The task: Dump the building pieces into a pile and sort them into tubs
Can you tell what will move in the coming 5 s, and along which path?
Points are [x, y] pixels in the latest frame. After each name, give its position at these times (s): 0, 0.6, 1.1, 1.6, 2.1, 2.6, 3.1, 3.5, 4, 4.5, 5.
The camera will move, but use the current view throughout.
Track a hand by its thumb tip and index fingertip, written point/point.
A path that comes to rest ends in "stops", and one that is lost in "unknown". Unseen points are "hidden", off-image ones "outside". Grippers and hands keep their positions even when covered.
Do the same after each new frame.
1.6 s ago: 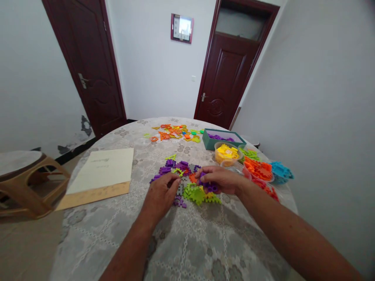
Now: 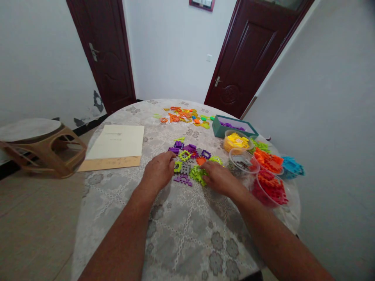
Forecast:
bunch of lime green building pieces: [198, 175] [198, 175] [201, 179] [206, 168] [199, 171] [190, 158] [186, 158] [187, 157] [196, 165] [197, 168] [197, 169]
left hand: [174, 161]/[177, 158] [186, 165]/[188, 162] [187, 168]/[188, 170] [190, 166]/[190, 167] [197, 170]/[196, 170] [196, 164]/[190, 163] [190, 160]/[187, 156] [191, 160]/[188, 156] [197, 165]/[195, 162] [201, 167]/[198, 164] [205, 171]/[201, 166]
right hand: [205, 177]/[200, 172] [209, 166]/[206, 167] [205, 188]/[200, 175] [212, 161]/[213, 171] [205, 165]/[202, 172] [212, 167]/[210, 166] [215, 176]/[212, 169] [200, 184]/[200, 176] [204, 174]/[200, 161] [205, 174]/[198, 162] [202, 177]/[197, 164]

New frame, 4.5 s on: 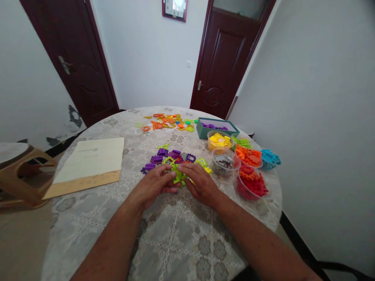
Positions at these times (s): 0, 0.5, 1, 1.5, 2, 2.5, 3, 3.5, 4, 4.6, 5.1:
bunch of lime green building pieces: [179, 175] [178, 176] [183, 176] [246, 137] [243, 141] [245, 140] [242, 143] hidden hidden hidden hidden
yellow square building piece: [197, 184] [197, 184] [197, 184] [197, 184] [197, 184] [197, 184] [197, 184] [195, 186] [192, 180] [186, 183] [222, 144]
left hand: [180, 173]/[179, 171] [184, 177]/[182, 172] [188, 182]/[187, 169] [178, 169]/[175, 168] [171, 165]/[168, 166] [163, 161]/[162, 163] [164, 166]/[165, 165] [170, 170]/[171, 168] [179, 175]/[180, 172] [184, 183]/[185, 185] [170, 165]/[169, 166]
right hand: [186, 179]/[177, 169] [183, 184]/[175, 172] [186, 183]/[187, 178] [251, 138]/[250, 133] [250, 135]/[251, 133] [248, 138]/[245, 137] [202, 189]/[195, 175] [198, 188]/[193, 181] [194, 190]/[189, 169] [190, 185]/[190, 182] [226, 149]/[223, 147]

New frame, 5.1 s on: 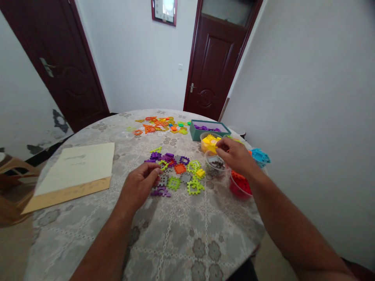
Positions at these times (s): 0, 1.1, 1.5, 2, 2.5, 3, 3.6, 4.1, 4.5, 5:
small yellow building piece: [200, 173] [202, 161] [202, 157] [207, 145] hidden hidden hidden hidden hidden hidden
bunch of lime green frame pieces: [195, 187] [195, 187] [195, 187] [195, 187] [192, 192] [188, 196] [194, 196] [182, 195] [189, 183] [187, 196]
lime green window piece: [174, 183] [174, 183] [174, 183] [174, 183] [174, 183] [161, 201] stops
left hand: [162, 169]/[162, 170] [141, 163]/[142, 161] [142, 163]/[142, 162] [140, 165]/[141, 163] [156, 188]/[157, 175] [159, 189]/[162, 175] [166, 183]/[169, 170] [177, 191]/[183, 191] [174, 199]/[180, 189] [178, 204]/[183, 199]
right hand: [218, 150]/[215, 148] [204, 178]/[200, 177] [204, 160]/[206, 161] [203, 149]/[202, 146] [184, 193]/[184, 179] [191, 188]/[189, 181] [198, 193]/[196, 192] [182, 189]/[186, 187] [190, 182]/[193, 184] [190, 196]/[190, 196]

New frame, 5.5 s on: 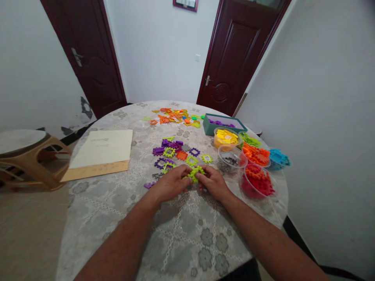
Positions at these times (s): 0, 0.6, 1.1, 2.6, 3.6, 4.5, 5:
bunch of lime green frame pieces: [196, 174] [175, 162] [172, 161] [173, 163] [183, 160] [251, 139] [249, 138]
left hand: [194, 181]/[197, 178] [176, 166]/[176, 152] [172, 164]/[171, 151] [172, 161]/[172, 152] [184, 164]/[184, 151] [162, 149]/[158, 147] [161, 149]/[157, 147]
right hand: [195, 176]/[194, 170] [195, 175]/[193, 169] [194, 173]/[195, 168] [195, 163]/[199, 153] [182, 165]/[184, 156] [257, 134]/[259, 135] [256, 134]/[257, 133]

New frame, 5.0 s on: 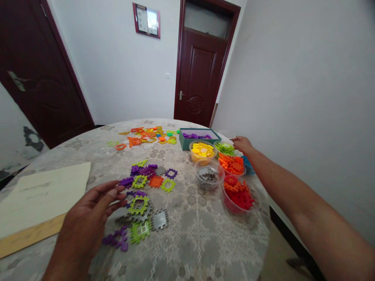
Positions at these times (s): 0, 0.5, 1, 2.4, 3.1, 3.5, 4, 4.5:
stack of lime green square pieces: [168, 185] [168, 185] [168, 185] [165, 193] [167, 188] [165, 189] [154, 201] [155, 197]
lime green window piece: [141, 230] [141, 230] [141, 230] [141, 230] [146, 231] [141, 230] [152, 206] [154, 200]
left hand: [120, 189]/[118, 184] [123, 189]/[121, 186] [119, 189]/[118, 185] [137, 206]/[139, 202] [136, 248]/[141, 239] [133, 229]/[133, 236] [144, 204]/[143, 206] [153, 203]/[155, 196]
right hand: [230, 143]/[230, 141] [234, 149]/[229, 144] [234, 147]/[229, 146] [165, 192]/[167, 188] [164, 191]/[165, 188] [161, 193]/[164, 190] [155, 201]/[155, 197] [155, 203]/[153, 188]

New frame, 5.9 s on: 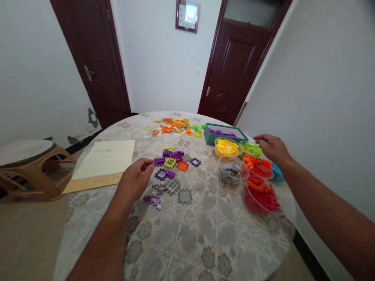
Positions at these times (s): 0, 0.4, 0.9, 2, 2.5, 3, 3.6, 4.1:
lime green square frame piece: [170, 163] [170, 163] [178, 168] hidden hidden hidden hidden hidden
bunch of grey building pieces: [171, 187] [171, 187] [171, 187] [171, 187] [171, 187] [171, 187] [182, 184] [185, 181]
left hand: [156, 164]/[155, 163] [159, 187]/[153, 176] unknown
right hand: [260, 141]/[254, 139] [182, 165]/[175, 161] [183, 173]/[179, 172] [268, 144]/[268, 147] [266, 151]/[268, 154] [271, 144]/[269, 144] [187, 190]/[185, 179] [192, 183]/[189, 181]

